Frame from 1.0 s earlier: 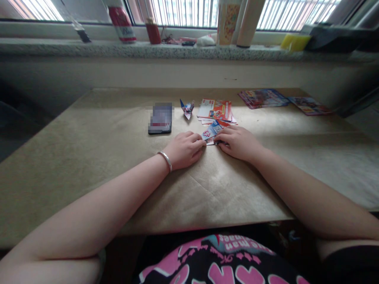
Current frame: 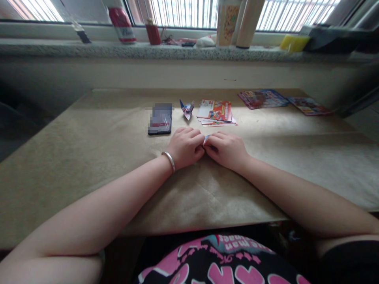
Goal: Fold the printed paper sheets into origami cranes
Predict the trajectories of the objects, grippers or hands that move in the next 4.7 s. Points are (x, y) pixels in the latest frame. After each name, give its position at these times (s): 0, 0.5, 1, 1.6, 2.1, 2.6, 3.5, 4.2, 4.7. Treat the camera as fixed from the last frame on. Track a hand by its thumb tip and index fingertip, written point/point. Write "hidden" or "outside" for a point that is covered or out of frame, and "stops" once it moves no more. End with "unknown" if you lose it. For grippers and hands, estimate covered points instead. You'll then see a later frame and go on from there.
colorful printed paper sheet: (205, 140) (205, 141) (212, 138) (215, 136) (212, 136) (211, 137) (213, 136) (206, 144) (208, 145)
left hand: (200, 146)/(200, 146) (195, 144)/(195, 145) (189, 140)/(188, 141) (188, 136)/(189, 134) (200, 141)/(196, 144) (201, 144)/(195, 147) (195, 146)/(190, 149) (198, 149)/(205, 142) (199, 149)/(205, 142)
right hand: (207, 146)/(207, 148) (213, 144)/(212, 147) (220, 138)/(219, 141) (226, 135)/(224, 137) (218, 138)/(216, 138) (220, 139)/(218, 140) (233, 132)/(231, 134) (220, 142)/(216, 140) (222, 136)/(219, 140)

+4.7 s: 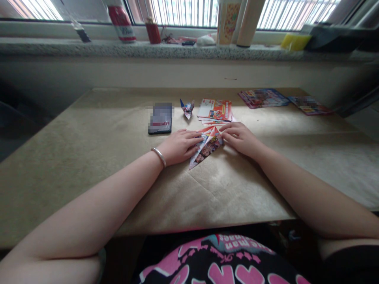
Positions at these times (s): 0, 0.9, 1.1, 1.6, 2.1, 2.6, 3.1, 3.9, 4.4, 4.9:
colorful printed paper sheet: (208, 144) (205, 149) (205, 149) (205, 147) (205, 148) (205, 147) (205, 147) (205, 138) stops
left hand: (199, 148)/(205, 141) (200, 148)/(203, 132) (200, 143)/(202, 129) (194, 147)/(192, 145) (203, 164)/(199, 144) (195, 165)/(199, 144) (187, 152)/(188, 150) (186, 146)/(183, 144) (187, 141)/(188, 133) (184, 140)/(189, 138)
right hand: (222, 135)/(220, 139) (217, 152)/(208, 141) (215, 152)/(209, 141) (217, 147)/(213, 135) (212, 155)/(211, 139) (217, 163)/(210, 144) (225, 154)/(220, 152) (231, 143)/(229, 147) (221, 140)/(229, 144) (230, 144)/(233, 145)

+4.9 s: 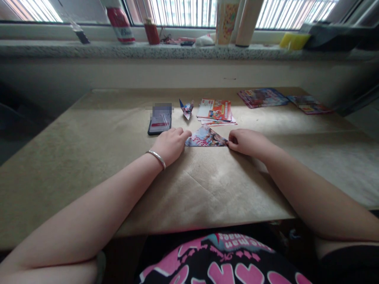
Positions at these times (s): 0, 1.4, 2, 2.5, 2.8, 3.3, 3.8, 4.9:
left hand: (184, 140)/(189, 138) (194, 151)/(197, 152) (197, 145)/(195, 149) (193, 150)/(197, 150) (195, 152)/(198, 155) (195, 143)/(191, 147) (196, 148)/(197, 144) (197, 146)/(198, 143)
right hand: (229, 144)/(233, 145) (222, 149)/(221, 150) (221, 151)/(221, 150) (217, 154)/(211, 153) (216, 152)/(213, 155) (215, 147)/(211, 147) (214, 146)/(209, 146) (214, 145)/(209, 144)

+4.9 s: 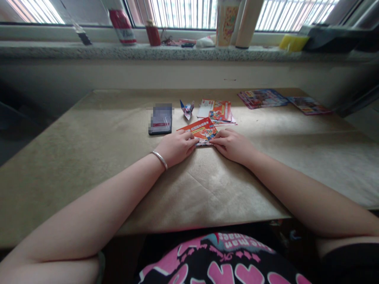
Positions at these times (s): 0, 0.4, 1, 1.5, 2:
right hand: (214, 145)/(209, 144) (214, 144)/(209, 144) (214, 145)/(210, 145) (219, 144)/(213, 145) (225, 144)/(220, 146)

